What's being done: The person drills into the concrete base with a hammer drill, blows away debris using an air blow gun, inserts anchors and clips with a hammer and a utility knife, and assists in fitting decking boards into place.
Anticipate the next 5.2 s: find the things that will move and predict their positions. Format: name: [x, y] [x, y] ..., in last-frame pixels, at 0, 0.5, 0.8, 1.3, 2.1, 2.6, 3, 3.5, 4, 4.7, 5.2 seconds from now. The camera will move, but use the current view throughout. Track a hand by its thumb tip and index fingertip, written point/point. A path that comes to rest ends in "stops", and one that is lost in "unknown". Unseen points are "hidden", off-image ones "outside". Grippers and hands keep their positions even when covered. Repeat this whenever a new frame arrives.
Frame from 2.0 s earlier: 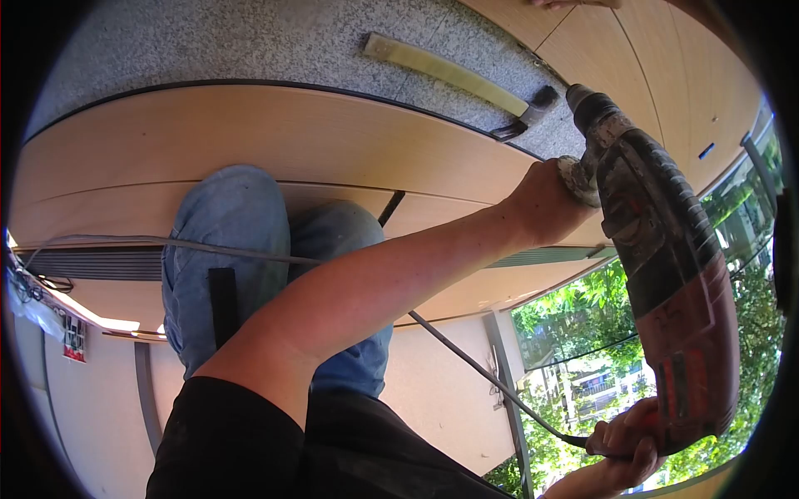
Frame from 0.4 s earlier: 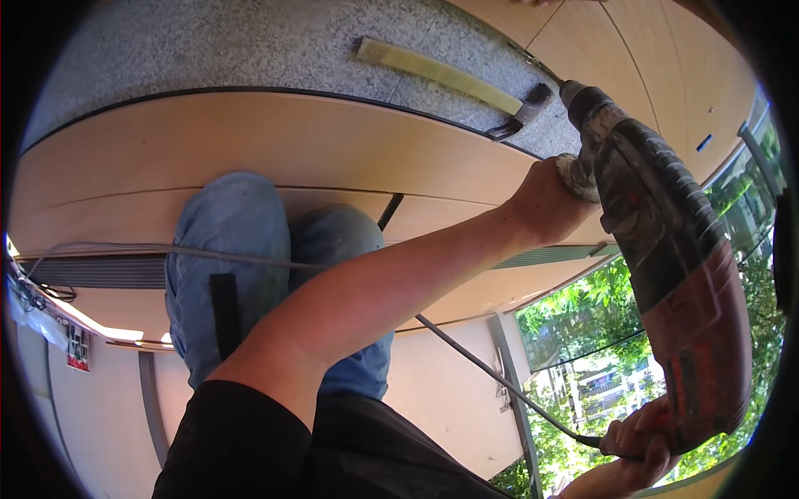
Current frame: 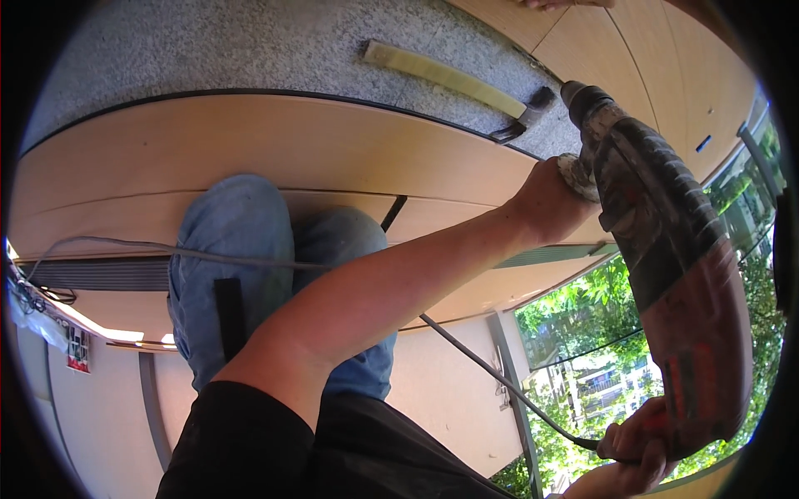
red and black corded hammer drill: [674, 249] [668, 254] [668, 250] [653, 254] [655, 252] [657, 250] [654, 248] [652, 240] [648, 226] [624, 180] [635, 180]
left hand: [598, 198]/[603, 192] [591, 203]/[594, 197] [597, 195]/[599, 188] [584, 198]/[589, 190] [590, 197]/[593, 185] [592, 190]/[592, 183] [590, 188]/[591, 184] [581, 179]/[588, 173] [588, 163]/[589, 164] [566, 123]/[561, 136] [558, 158]/[557, 142]
right hand: [651, 438]/[644, 402] [644, 437]/[632, 408] [657, 434]/[644, 406] [640, 419]/[629, 405] [636, 423]/[625, 411] [641, 416]/[631, 407] [639, 413]/[630, 406] [642, 409]/[627, 398] [638, 393]/[639, 362] [647, 335]/[637, 335] [641, 349]/[638, 335]

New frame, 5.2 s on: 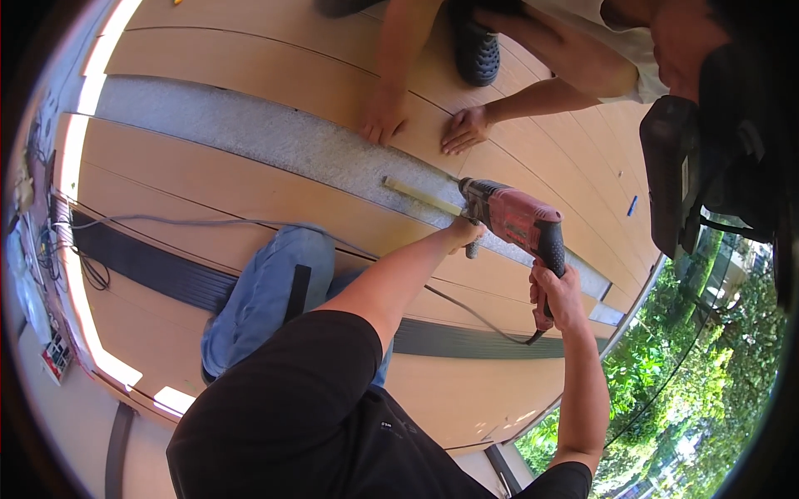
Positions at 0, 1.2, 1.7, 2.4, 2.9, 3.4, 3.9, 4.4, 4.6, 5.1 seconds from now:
red and black corded hammer drill: [514, 216] [425, 342] hidden hidden hidden [103, 472] [143, 395] [145, 357] [137, 347] [134, 355]
left hand: [486, 234]/[485, 227] [346, 336]/[340, 329] unknown
right hand: [538, 272]/[537, 272] [464, 463]/[459, 422] [177, 402]/[156, 357] [249, 272]/[248, 244] [193, 196]/[200, 183] [162, 370]/[150, 361] [335, 322]/[333, 311] [365, 362]/[365, 352] [374, 376]/[377, 366] [357, 384]/[355, 384]

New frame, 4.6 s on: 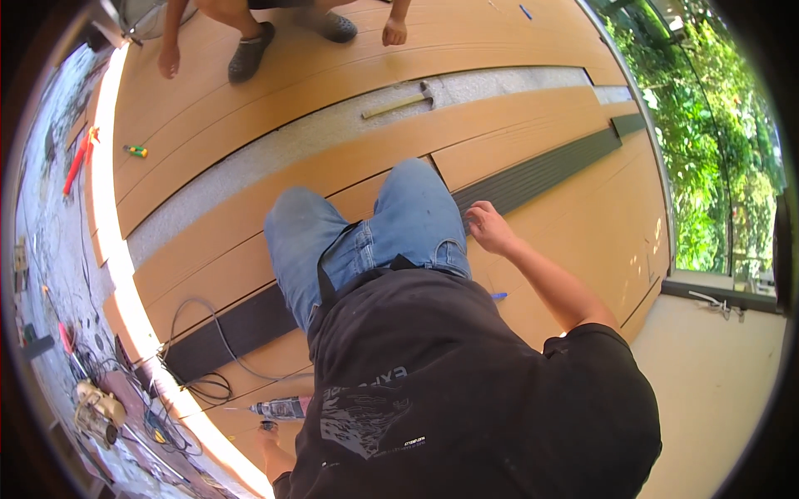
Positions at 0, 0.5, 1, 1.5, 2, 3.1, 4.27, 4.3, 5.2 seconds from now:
red and black corded hammer drill: [282, 408] [280, 413] [298, 410] [300, 410] [304, 421] stops
left hand: [272, 418]/[262, 415] [265, 412]/[250, 407] [275, 420]/[267, 418] [283, 426]/[279, 425] [302, 437]/[296, 437] [252, 286]/[233, 272] outside/[327, 491] outside outside
right hand: [474, 223]/[469, 216] [493, 287]/[493, 290] [469, 214]/[468, 214] [447, 190]/[448, 189] [450, 189]/[453, 180] [449, 199]/[446, 186] [476, 379]/[458, 364] [454, 375]/[439, 357] [57, 175]/[69, 170]

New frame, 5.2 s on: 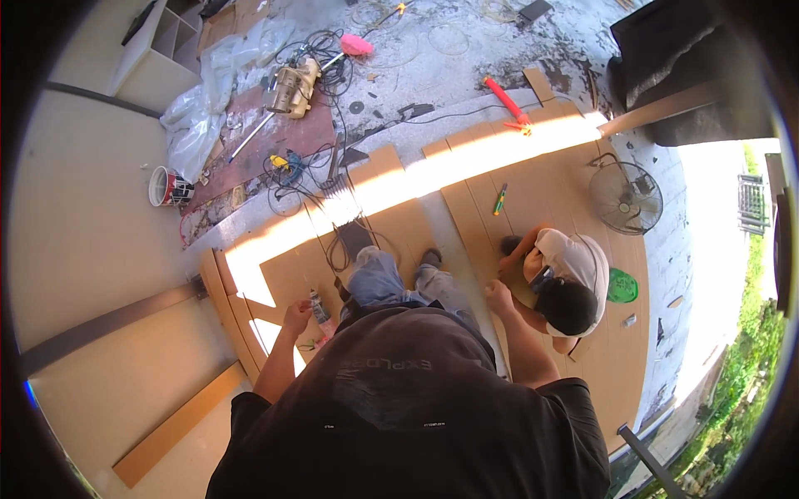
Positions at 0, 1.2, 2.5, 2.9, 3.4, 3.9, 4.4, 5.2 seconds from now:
orange air blow gun with hose: [401, 7] [401, 7] [401, 7] [440, 11] [441, 2] [478, 59] [436, 19] [421, 54]
left hand: [311, 307]/[310, 301] [354, 30]/[353, 32] [404, 13]/[403, 16] outside outside outside outside [415, 12]/[413, 13]
right hand: [485, 288]/[486, 285] [468, 50]/[468, 52] [437, 13]/[437, 17] outside outside outside outside outside

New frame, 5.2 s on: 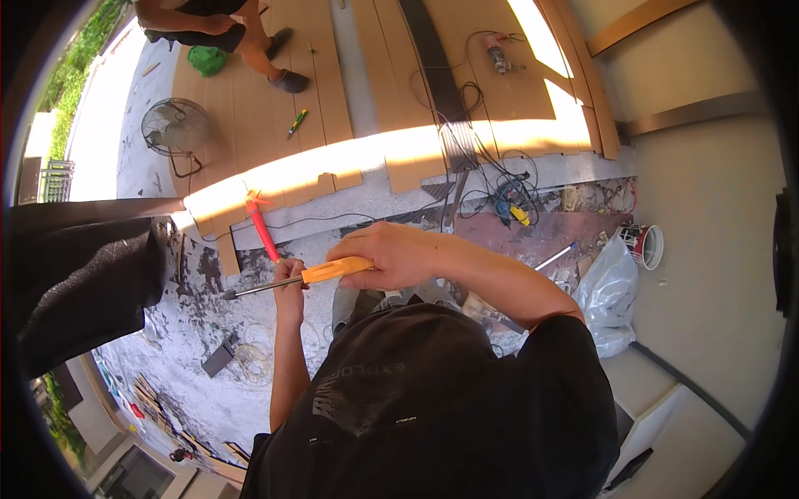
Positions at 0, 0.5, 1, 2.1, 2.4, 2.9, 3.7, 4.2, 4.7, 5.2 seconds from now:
orange air blow gun with hose: [331, 269] [541, 23] outside hidden outside outside outside outside outside outside
left hand: [300, 264]/[304, 265] [428, 140]/[429, 136] outside outside outside outside outside outside [338, 1]/[338, 4] [335, 3]/[335, 4]
right hand: [346, 287]/[341, 267] outside outside unknown

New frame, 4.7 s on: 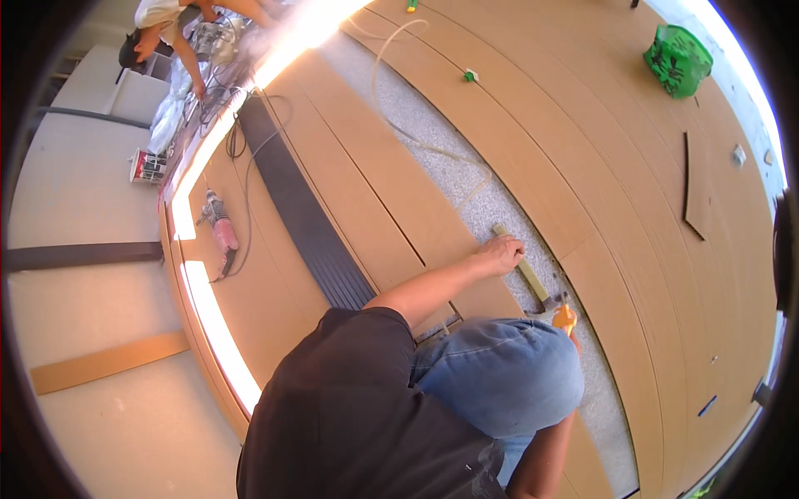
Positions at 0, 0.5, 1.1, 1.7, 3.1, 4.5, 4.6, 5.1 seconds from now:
orange air blow gun with hose: [564, 319] [576, 327] [577, 321] [556, 318] [594, 360] [592, 335] stops
strip of green plastic anchors: [471, 76] [471, 76] [471, 76] hidden [471, 81] [548, 289] [546, 293] [528, 296]
left hand: [521, 255]/[520, 251] [524, 245]/[522, 243] [544, 270]/[542, 265] [559, 270]/[556, 267] [472, 89]/[470, 74] [542, 294]/[550, 286] [540, 298]/[547, 292] [524, 304]/[529, 299]
right hand: [567, 325]/[557, 324] [571, 331]/[559, 342] [562, 323]/[551, 329] [549, 327]/[539, 333] [591, 371]/[580, 364] [545, 302]/[553, 299] [546, 302]/[557, 295] [537, 298]/[534, 300]

